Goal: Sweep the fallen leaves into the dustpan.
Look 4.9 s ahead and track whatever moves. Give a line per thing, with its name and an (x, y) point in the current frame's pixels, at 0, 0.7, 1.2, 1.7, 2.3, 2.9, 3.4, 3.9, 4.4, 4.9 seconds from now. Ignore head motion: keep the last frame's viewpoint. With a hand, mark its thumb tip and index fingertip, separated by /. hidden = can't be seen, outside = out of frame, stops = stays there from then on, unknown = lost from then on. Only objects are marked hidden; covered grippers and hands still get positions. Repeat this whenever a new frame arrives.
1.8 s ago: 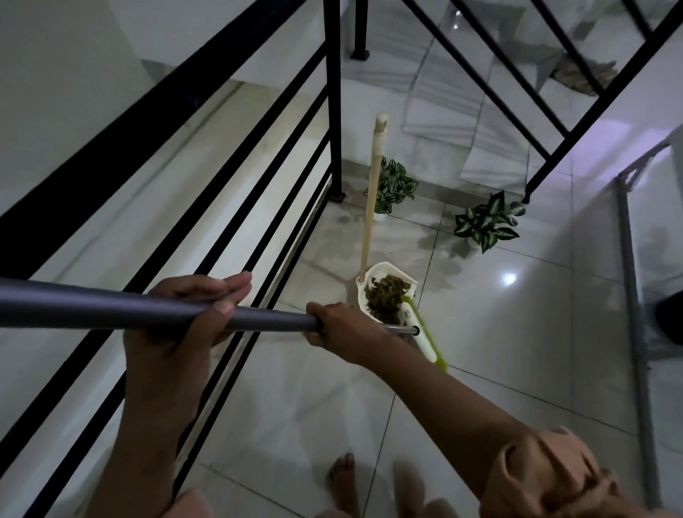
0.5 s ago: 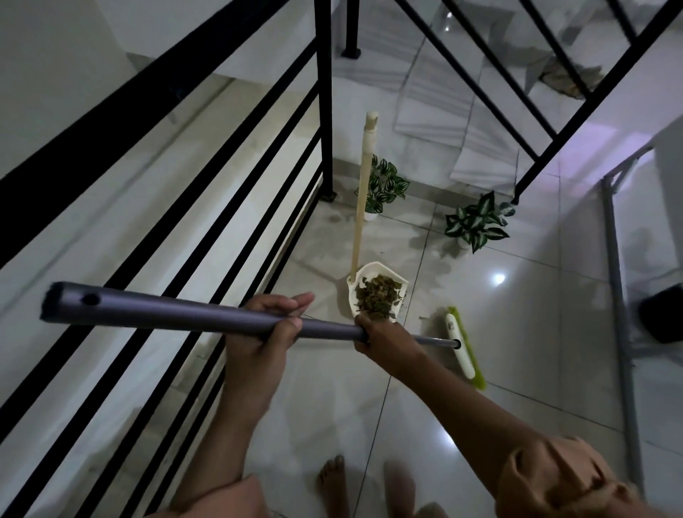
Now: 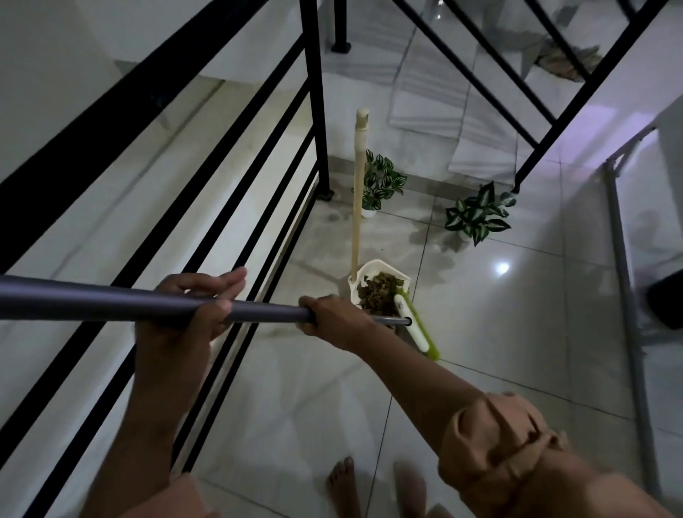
grey-handled broom with green bristles: (297, 314) (340, 300) (321, 252) (399, 262) (466, 197) (490, 168) (485, 169) (494, 202) (495, 217) (502, 229)
cream long-handled dustpan: (377, 287) (377, 287) (377, 287) (377, 287) (377, 287) (379, 274) (375, 270) (370, 301) (373, 340) (388, 338)
pile of dry leaves: (380, 294) (379, 276) (392, 269) (383, 289) (383, 289) (386, 263) (382, 259) (383, 294) (385, 337) (402, 336)
left hand: (225, 303)/(220, 288) (287, 282)/(287, 266) (253, 209)/(250, 179) (373, 218)/(380, 194) (377, 188)/(369, 162) (372, 151)/(359, 147) (340, 165)/(332, 164) (310, 220)/(302, 218) (322, 288)/(307, 290) (350, 285)/(328, 284)
right hand: (303, 319)/(303, 309) (345, 311)/(342, 301) (324, 269)/(320, 258) (392, 282)/(388, 266) (453, 224)/(455, 217) (471, 193)/(474, 186) (468, 193)/(471, 189) (485, 221)/(481, 216) (486, 238)/(484, 231) (493, 248)/(489, 241)

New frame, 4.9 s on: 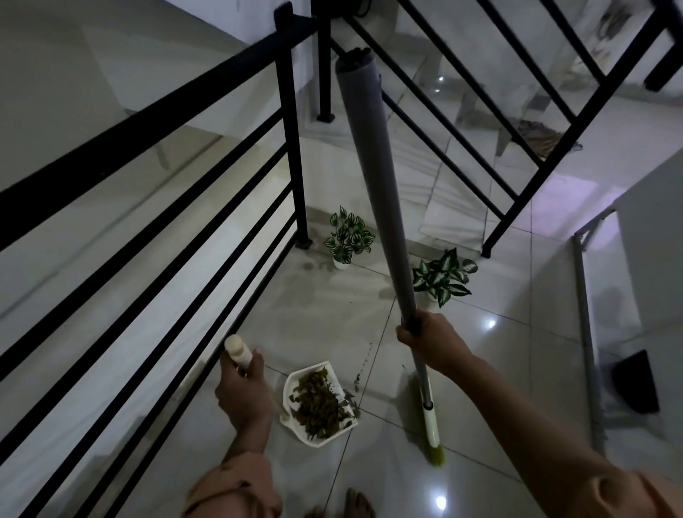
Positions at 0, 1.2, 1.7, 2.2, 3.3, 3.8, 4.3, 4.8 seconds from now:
grey-handled broom with green bristles: (408, 310) (430, 307) (398, 302) (338, 327) (326, 461) outside outside outside
cream long-handled dustpan: (316, 403) (308, 404) (302, 416) stops
pile of dry leaves: (320, 405) (310, 420) (310, 420) (310, 420) (310, 420) (297, 448) (291, 452) (268, 488)
left hand: (258, 351)/(239, 348) (257, 373)/(218, 349) (309, 397)/(308, 382) (343, 315)/(338, 290) (272, 496)/(281, 510) outside outside outside
right hand: (397, 328)/(397, 320) (410, 330)/(414, 324) (376, 324)/(376, 322) (351, 335)/(350, 330) (331, 448)/(326, 435) outside/(207, 507) (253, 517)/(251, 500) outside

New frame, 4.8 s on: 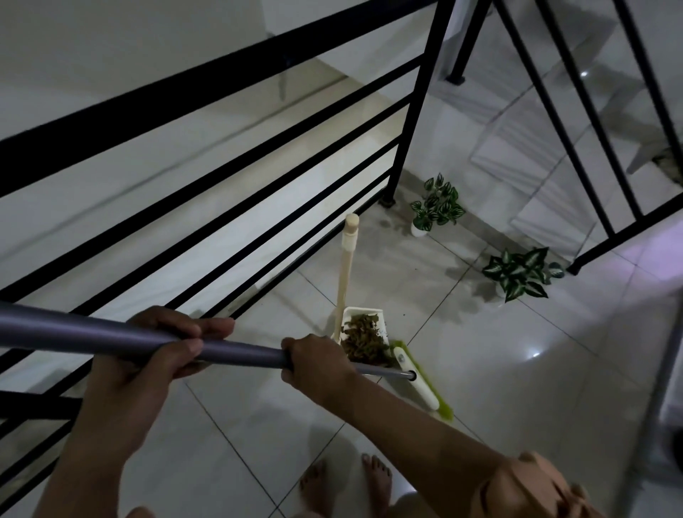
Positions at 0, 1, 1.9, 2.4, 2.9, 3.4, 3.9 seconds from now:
grey-handled broom with green bristles: (277, 358) (292, 382) (317, 357) (316, 357) (293, 372) (321, 360) (258, 378)
pile of dry leaves: (364, 340) (359, 332) (359, 332) (359, 332) (359, 332) (359, 332) (333, 343)
left hand: (197, 337)/(189, 340) (207, 365)/(204, 367) (253, 348)/(252, 350) (263, 373)/(275, 368) (229, 363)/(229, 362) (275, 360)/(277, 349) (185, 382)/(178, 369)
right hand: (285, 360)/(287, 347) (299, 383)/(298, 366) (325, 358)/(322, 346) (323, 359)/(320, 349) (302, 370)/(300, 358) (324, 361)/(328, 344) (269, 375)/(268, 351)

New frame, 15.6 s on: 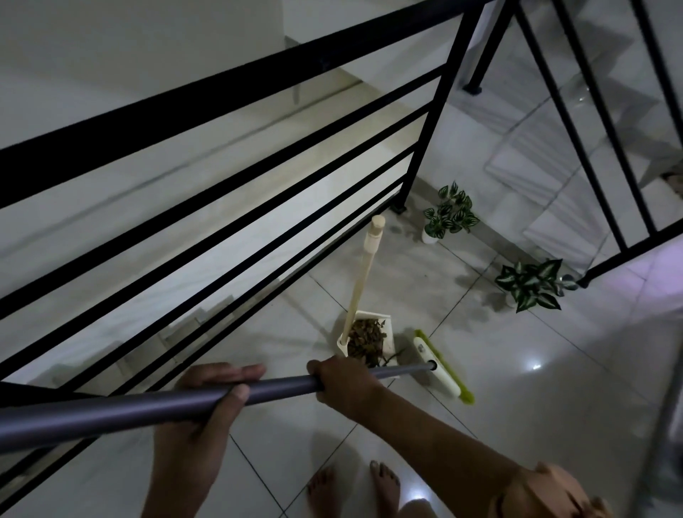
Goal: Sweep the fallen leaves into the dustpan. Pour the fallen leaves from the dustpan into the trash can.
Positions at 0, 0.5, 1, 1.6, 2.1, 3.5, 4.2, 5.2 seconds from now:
grey-handled broom with green bristles: (306, 385) (280, 386) (334, 358) (411, 295) (469, 262) (519, 304) (600, 377) hidden
cream long-handled dustpan: (364, 340) (364, 340) (364, 340) (364, 340) (385, 321) (389, 319) (384, 373) outside
pile of dry leaves: (367, 341) (372, 342) (378, 335) (378, 335) (385, 323) (387, 322) (382, 378) outside
right hand: (319, 383)/(314, 370) (293, 384)/(289, 371) (341, 361)/(335, 350) (404, 312)/(401, 303) (451, 283)/(453, 274) (476, 313)/(480, 309) (541, 372)/(583, 368) unknown

